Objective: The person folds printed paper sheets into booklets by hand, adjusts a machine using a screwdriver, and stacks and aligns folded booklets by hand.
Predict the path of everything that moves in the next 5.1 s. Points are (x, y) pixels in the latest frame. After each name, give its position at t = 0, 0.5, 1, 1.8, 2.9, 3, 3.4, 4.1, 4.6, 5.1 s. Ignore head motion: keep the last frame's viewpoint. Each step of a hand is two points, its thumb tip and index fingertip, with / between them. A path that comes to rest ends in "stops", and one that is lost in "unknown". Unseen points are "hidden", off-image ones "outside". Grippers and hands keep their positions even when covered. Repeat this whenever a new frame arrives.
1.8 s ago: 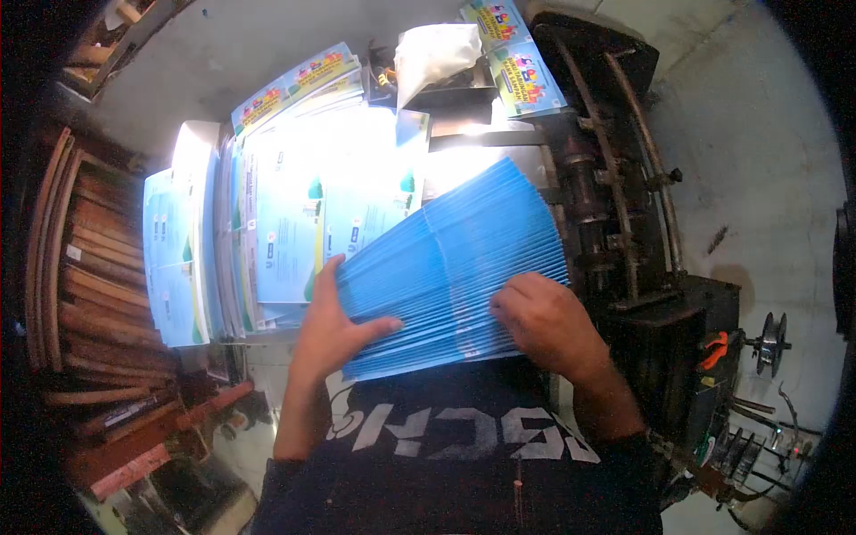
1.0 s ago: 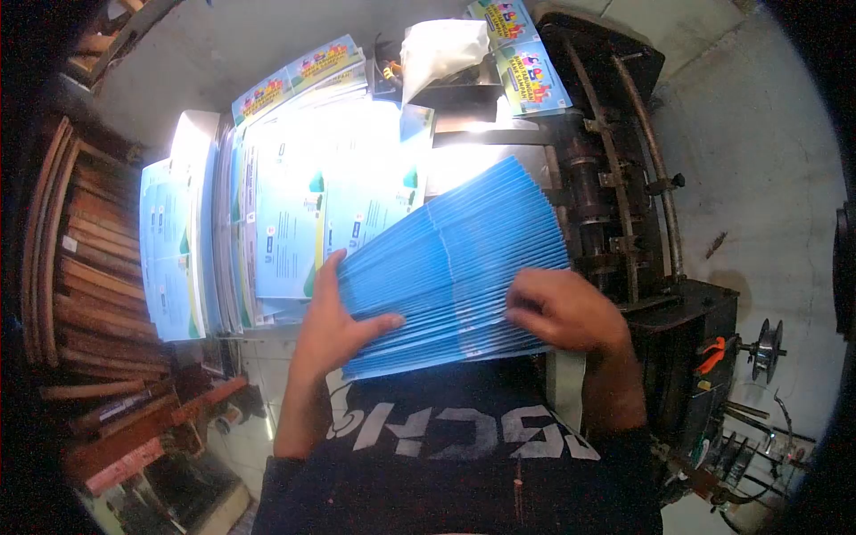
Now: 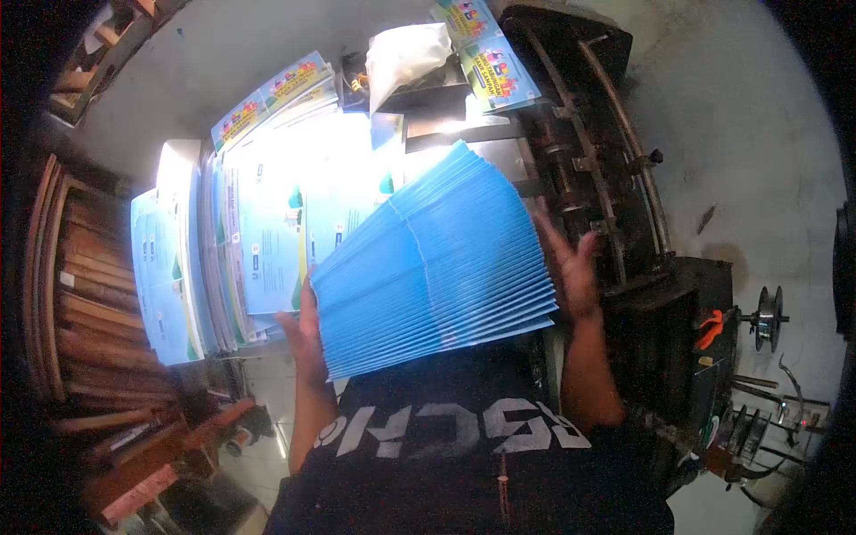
stack of blue folded booklets: (431, 267) (435, 267) (431, 269) (433, 272) (453, 292) (458, 292) (457, 281) (448, 273) (444, 271) (443, 268)
light blue printed booklet: hidden hidden hidden hidden (413, 88) (396, 104) (417, 161) stops
left hand: (275, 311)/(318, 268) (296, 309)/(323, 267) (347, 324)/(326, 268) (356, 343)/(329, 279) (405, 341)/(388, 284) (409, 344)/(390, 285) (402, 327)/(380, 265) (396, 314)/(367, 251) stops
right hand: (586, 230)/(537, 208) (560, 242)/(547, 204) (509, 280)/(507, 268) (504, 305)/(503, 297) (509, 49)/(500, 42) (468, 57)/(462, 53) (480, 171)/(475, 109) (513, 302)/(505, 281) (503, 287)/(505, 279) (517, 271)/(515, 264)

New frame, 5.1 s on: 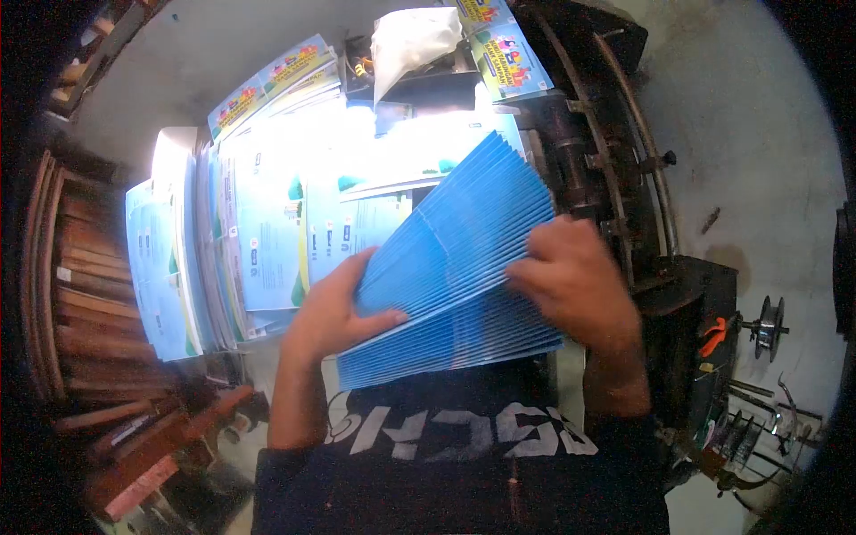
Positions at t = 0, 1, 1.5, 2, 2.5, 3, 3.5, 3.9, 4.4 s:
stack of blue folded booklets: (452, 270) (461, 281) (461, 282) (463, 293) (462, 292) (459, 293) (467, 290) (467, 282) (454, 268)
light blue printed booklet: hidden hidden hidden (374, 159) (435, 174) (435, 174) hidden hidden hidden
light blue printed booklet: hidden hidden hidden hidden hidden hidden (418, 190) (433, 168) (433, 168)
left hand: (404, 315)/(374, 250) (388, 297)/(386, 269) (386, 294)/(383, 265) (392, 309)/(397, 279) (393, 304)/(390, 270) (391, 304)/(388, 270) (391, 301)/(392, 272) (385, 284)/(381, 257) (392, 282)/(373, 248)
right hand: (530, 277)/(529, 270) (502, 226)/(501, 215) (506, 244)/(507, 237) (472, 91)/(465, 75) (492, 185)/(488, 172) (500, 204)/(500, 202) (439, 124)/(429, 121) (489, 162)/(479, 106) (518, 264)/(512, 243)

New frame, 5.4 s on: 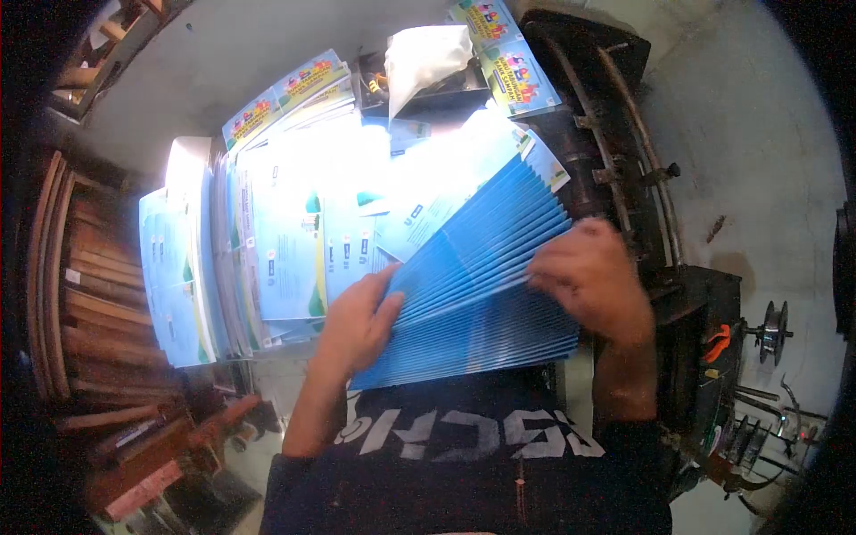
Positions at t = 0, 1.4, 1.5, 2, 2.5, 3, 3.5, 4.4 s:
left hand: (405, 300)/(391, 265) (308, 343)/(343, 289) (307, 342)/(338, 289) (369, 328)/(352, 282) (373, 334)/(351, 283) (376, 344)/(348, 284) (336, 322)/(343, 282) (356, 326)/(364, 310)
right hand: (542, 277)/(542, 269) (613, 284)/(573, 242) (604, 280)/(569, 237) (556, 277)/(571, 235) (520, 311)/(529, 305) (516, 309)/(516, 302) (513, 298)/(516, 292) (485, 122)/(475, 107)

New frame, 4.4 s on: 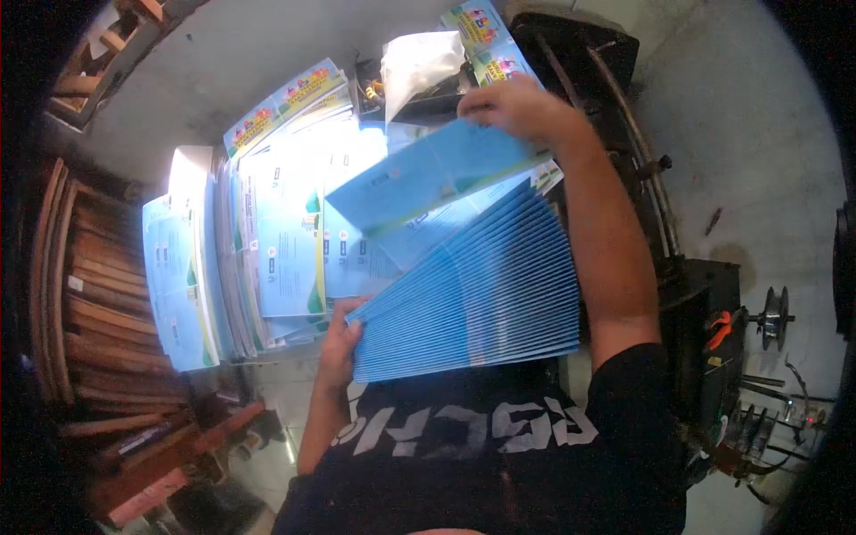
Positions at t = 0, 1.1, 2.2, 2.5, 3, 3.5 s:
left hand: (358, 323)/(366, 308) (310, 341)/(334, 285) (398, 373)/(345, 313) (400, 381)/(347, 317) (399, 369)/(351, 318) (397, 363)/(346, 320)
right hand: (477, 122)/(468, 107) (600, 295)/(561, 253) (535, 335)/(556, 256) (536, 333)/(559, 251) (538, 328)/(554, 254) (540, 325)/(558, 254)

